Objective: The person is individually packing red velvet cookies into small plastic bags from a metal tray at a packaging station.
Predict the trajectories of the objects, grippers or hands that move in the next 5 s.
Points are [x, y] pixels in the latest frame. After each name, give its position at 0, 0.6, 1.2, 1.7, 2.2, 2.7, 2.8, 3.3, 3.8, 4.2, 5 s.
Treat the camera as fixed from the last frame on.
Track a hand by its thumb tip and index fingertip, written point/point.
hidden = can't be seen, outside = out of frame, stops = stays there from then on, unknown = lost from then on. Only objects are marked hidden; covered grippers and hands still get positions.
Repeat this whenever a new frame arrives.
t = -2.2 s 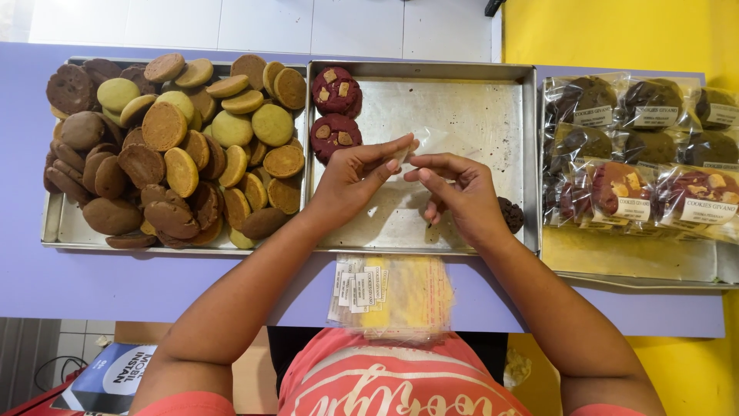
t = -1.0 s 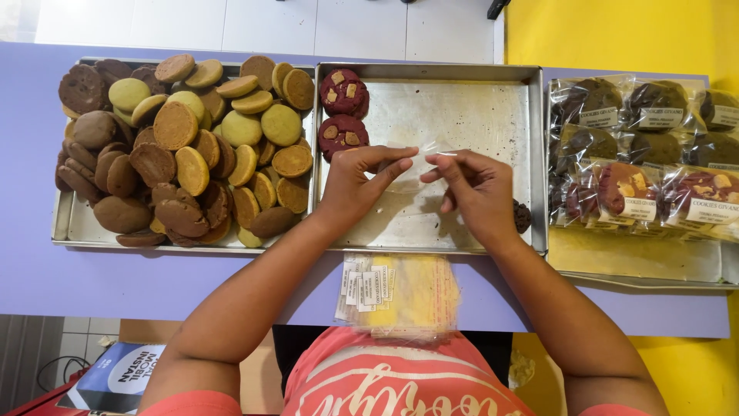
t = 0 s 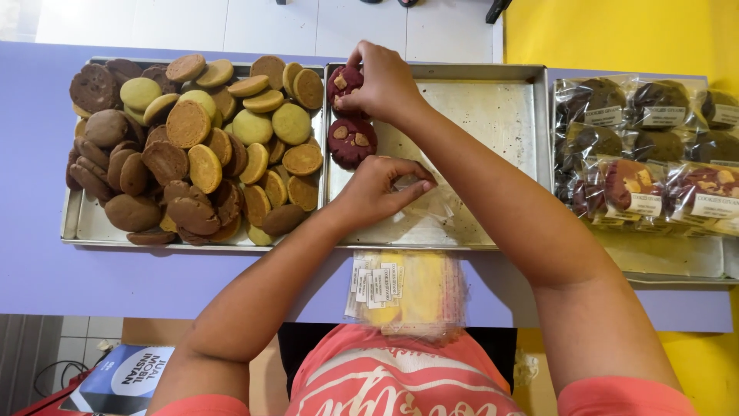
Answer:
red velvet cookie: [348, 87] [469, 83] [496, 112] [512, 116] [494, 115] [482, 122] [488, 120] [463, 130] [444, 141] [432, 147] [423, 148]
clear plastic bag with label: [430, 199] [433, 185] [414, 158] [414, 155] [414, 152] [412, 148] [413, 147] [410, 142] [427, 146] [425, 147] [424, 152]
left hand: [431, 186]/[434, 186] [424, 168]/[427, 167] [403, 139]/[411, 139] [401, 137]/[409, 138] [399, 134]/[407, 134] [397, 131]/[405, 129] [396, 130]/[403, 127] [391, 126]/[398, 120] [401, 135]/[413, 122] [387, 136]/[394, 93] [395, 139]/[405, 111]
right hand: [334, 108]/[354, 71] [467, 92]/[470, 82] [532, 111]/[507, 112] [521, 116]/[567, 106] [502, 119]/[510, 104] [492, 124]/[498, 108] [496, 122]/[506, 103] [471, 137]/[485, 117] [451, 143]/[462, 122] [445, 152]/[453, 130] [439, 152]/[443, 129]

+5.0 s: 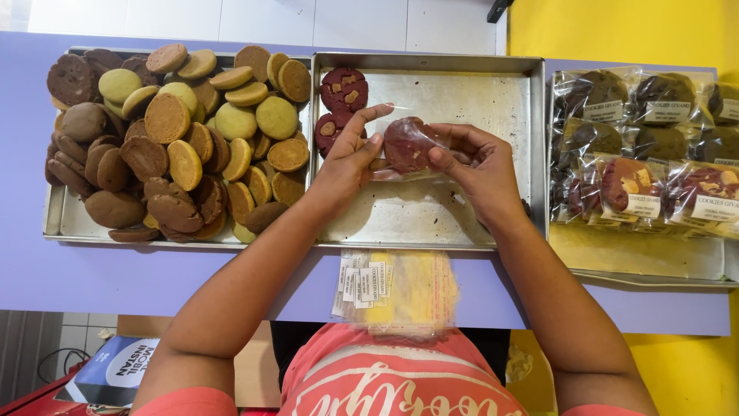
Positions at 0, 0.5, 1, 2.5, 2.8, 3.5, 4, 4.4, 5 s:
red velvet cookie: [410, 144] [410, 147] [405, 147] [424, 158] [421, 161] [419, 148] [421, 145] [419, 137] [411, 139]
clear plastic bag with label: [412, 148] [410, 149] [406, 150] [423, 159] [421, 162] [419, 148] [421, 141] [417, 138] [411, 139]
left hand: [382, 134]/[393, 105] [383, 130]/[403, 114] [380, 128]/[402, 116] [405, 151]/[410, 138] [399, 147]/[402, 142] [391, 140]/[396, 145] [396, 139]/[400, 145] [393, 145]/[392, 150] [390, 139]/[383, 148]
right hand: [427, 149]/[432, 125] [433, 150]/[439, 128] [429, 146]/[430, 123] [456, 131]/[456, 129] [451, 131]/[451, 130] [457, 132]/[458, 130] [455, 133]/[451, 142] [458, 136]/[453, 154] [448, 141]/[451, 161]

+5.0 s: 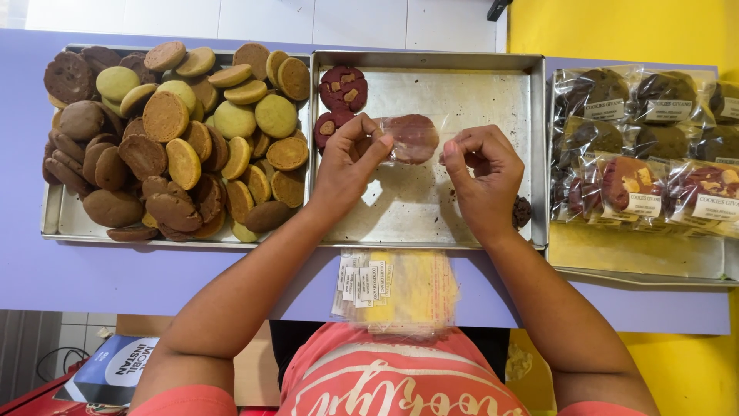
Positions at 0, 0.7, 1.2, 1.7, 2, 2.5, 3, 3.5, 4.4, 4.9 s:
red velvet cookie: [411, 139] [410, 144] [415, 146] [412, 144] [414, 157] [436, 142] [432, 155] [423, 163] [566, 181] [586, 246]
clear plastic bag with label: [411, 139] [411, 143] [417, 144] [417, 144] [416, 158] [436, 146] [433, 159] [424, 167] [566, 185] [586, 249]
left hand: [390, 139]/[384, 147] [387, 141]/[376, 154] [388, 152]/[404, 151] [402, 159]/[401, 142] [402, 156]/[407, 145] [413, 159]/[418, 143] [411, 163]/[401, 147] [399, 142]/[408, 158] [382, 131]/[397, 146] [382, 132]/[396, 149]
right hand: [449, 141]/[452, 160] [443, 151]/[452, 170] [452, 146]/[460, 168] [496, 134]/[486, 145] [428, 173]/[422, 144] [450, 131]/[456, 120] [447, 127]/[463, 113] [440, 134]/[459, 117] [576, 195]/[604, 140] [594, 257]/[618, 241]

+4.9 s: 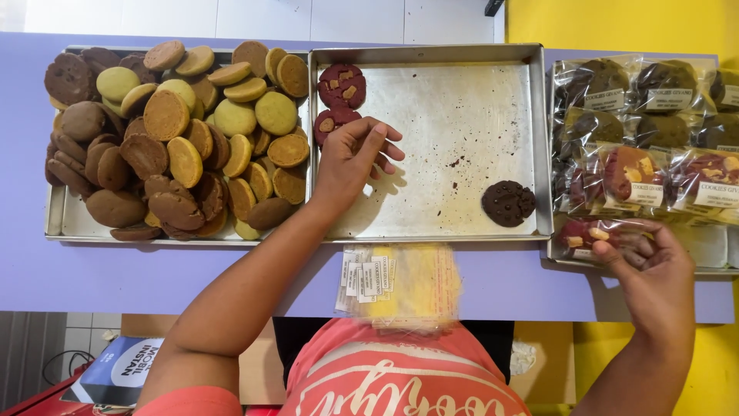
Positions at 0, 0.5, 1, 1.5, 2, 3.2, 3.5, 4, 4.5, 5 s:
clear plastic bag with label: hidden hidden [401, 290] [401, 290] [399, 290] [420, 159] [432, 150] [436, 163] [412, 164] [416, 161]
left hand: [382, 125]/[396, 142] [383, 127]/[397, 144] [381, 129]/[397, 136] [381, 132]/[396, 133] [383, 132]/[398, 135] [359, 115]/[413, 122] [400, 139]/[408, 134] [370, 122]/[393, 126] [401, 145]/[428, 134] [411, 154]/[431, 172]
right hand: [596, 247]/[620, 230] [583, 240]/[609, 234] [416, 269]/[401, 268] [388, 273]/[363, 279] [389, 274]/[357, 280] [439, 133]/[441, 128] [453, 128]/[453, 132] [453, 146]/[452, 134] [428, 152]/[435, 121] [420, 160]/[425, 153]

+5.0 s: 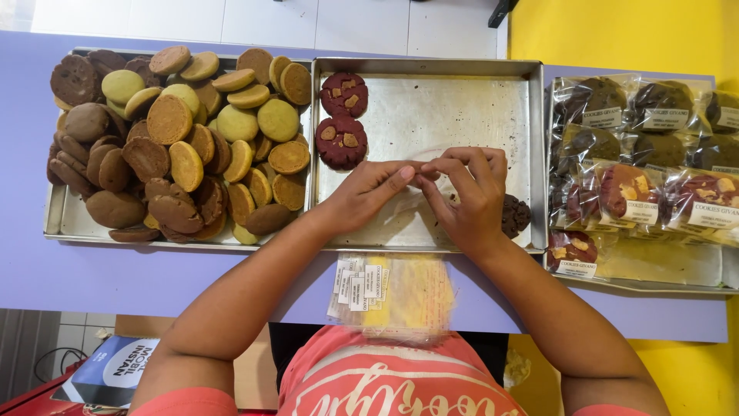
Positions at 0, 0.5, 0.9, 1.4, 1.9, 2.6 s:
clear plastic bag with label: [416, 176] [429, 185] [422, 172] [426, 163] [428, 169] [435, 171]
left hand: [411, 167]/[430, 185] [405, 163]/[409, 133] [395, 147]/[381, 134] [406, 172]/[421, 128] [403, 183]/[421, 128] [410, 192]/[430, 136]
right hand: [420, 173]/[425, 165] [452, 152]/[456, 163] [456, 158]/[437, 157] [434, 165]/[432, 143] [435, 172]/[420, 158] [419, 174]/[420, 165]

